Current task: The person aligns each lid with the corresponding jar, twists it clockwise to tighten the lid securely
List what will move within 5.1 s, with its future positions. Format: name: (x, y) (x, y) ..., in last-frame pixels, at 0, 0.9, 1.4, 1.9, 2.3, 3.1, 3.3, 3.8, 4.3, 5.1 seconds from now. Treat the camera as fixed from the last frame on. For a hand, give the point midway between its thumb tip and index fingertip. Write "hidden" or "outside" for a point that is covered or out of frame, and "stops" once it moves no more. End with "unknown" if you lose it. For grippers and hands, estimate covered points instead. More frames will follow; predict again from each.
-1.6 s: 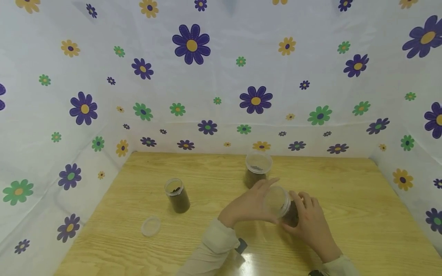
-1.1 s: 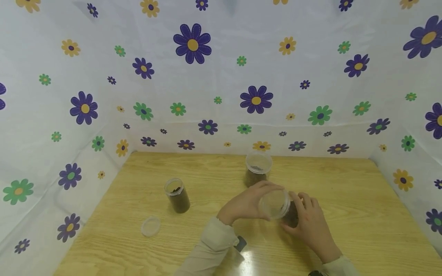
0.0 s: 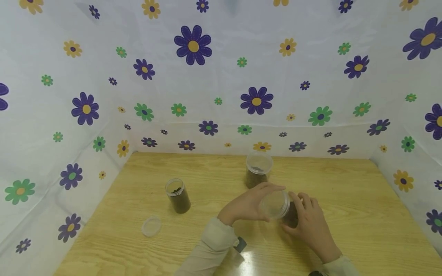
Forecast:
large clear jar with dark contents: (287, 211) (287, 211) (287, 211) (287, 211) (286, 211) (287, 211) (287, 211) (288, 210) (295, 203) (314, 190)
large clear plastic lid: (274, 204) (276, 202) (277, 201) (278, 200) (275, 205) (276, 205) (276, 203) (280, 200) (291, 193) (317, 180)
left hand: (267, 200) (270, 196) (269, 193) (268, 190) (271, 200) (273, 203) (273, 200) (270, 193) (262, 190) (253, 187)
right hand: (275, 205) (275, 205) (274, 206) (274, 205) (275, 205) (274, 205) (275, 205) (277, 204) (285, 199) (303, 186)

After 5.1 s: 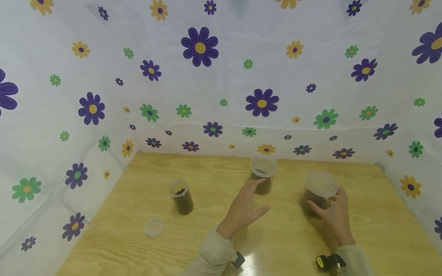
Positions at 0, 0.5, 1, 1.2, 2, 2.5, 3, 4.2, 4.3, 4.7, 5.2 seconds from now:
large clear jar with dark contents: (319, 194) (326, 185) (328, 180) stops
large clear plastic lid: (323, 183) (332, 174) (334, 170) stops
left hand: (258, 189) (256, 189) (254, 189) (251, 189) (250, 200) (236, 204) (197, 201) (156, 216) (156, 217) stops
right hand: (308, 189) (316, 179) (318, 174) (320, 175) (281, 202) (258, 209) (228, 200) (178, 192) (177, 193) (176, 192) (181, 192)

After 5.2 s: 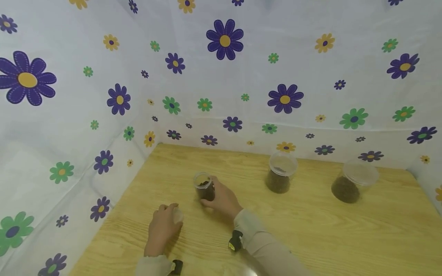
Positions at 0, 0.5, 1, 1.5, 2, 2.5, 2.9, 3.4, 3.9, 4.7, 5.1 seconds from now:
small clear jar with dark contents: (205, 189) (212, 188) (223, 189) (232, 192) (245, 194) (258, 198) (269, 201) (276, 207) stops
small clear plastic lid: (177, 215) (180, 210) (184, 209) (194, 202) (210, 196) (229, 194) (244, 196) (258, 202) (263, 205) stops
left hand: (175, 209) (177, 204) (184, 201) (194, 193) (208, 189) (227, 188) (241, 190) (255, 195) (258, 198) stops
right hand: (198, 185) (204, 184) (213, 186) (222, 188) (235, 192) (250, 196) (261, 199) (268, 203) stops

